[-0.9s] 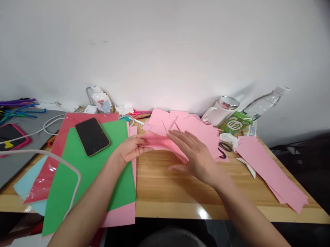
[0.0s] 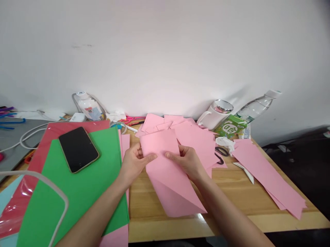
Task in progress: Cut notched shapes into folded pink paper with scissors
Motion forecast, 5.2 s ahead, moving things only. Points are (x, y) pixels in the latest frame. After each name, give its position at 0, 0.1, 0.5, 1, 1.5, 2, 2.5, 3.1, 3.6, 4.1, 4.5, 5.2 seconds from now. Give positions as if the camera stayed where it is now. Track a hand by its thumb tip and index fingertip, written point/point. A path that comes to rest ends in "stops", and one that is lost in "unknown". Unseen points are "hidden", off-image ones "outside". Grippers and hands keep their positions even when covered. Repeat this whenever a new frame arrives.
folded pink paper sheet: (169, 174) (168, 173) (175, 167) (173, 165) (168, 168) (171, 173) (168, 182) (170, 184) (171, 185) (171, 188) (177, 202) (186, 188)
left hand: (158, 154)/(153, 144) (155, 150)/(154, 145) (161, 156)/(166, 158) (155, 149)/(160, 155) (160, 156)/(158, 154) (162, 160)/(158, 165) (157, 153)/(152, 160) (158, 156)/(152, 167) (160, 154)/(161, 164) (156, 154)/(156, 164) (163, 162)/(163, 154) (151, 153)/(146, 156)
right hand: (166, 154)/(168, 156) (169, 151)/(169, 157) (178, 143)/(177, 152) (179, 143)/(177, 149) (173, 150)/(182, 161) (180, 145)/(180, 153) (175, 149)/(178, 158) (180, 145)/(177, 150) (180, 145)/(180, 154) (179, 148)/(182, 158) (168, 161)/(174, 169) (220, 190)/(240, 199)

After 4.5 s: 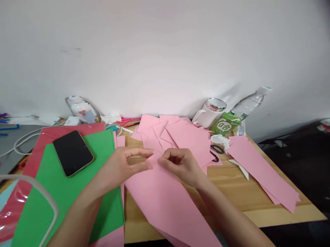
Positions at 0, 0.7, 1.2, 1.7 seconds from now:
folded pink paper sheet: (168, 202) (175, 189) (182, 189) (177, 188)
left hand: (155, 163)/(156, 156) (139, 156)/(135, 158) (126, 163)/(122, 164) (128, 165)/(123, 166)
right hand: (160, 162)/(166, 170) (210, 189)/(229, 197) (227, 176)/(221, 184) (218, 171)/(213, 174)

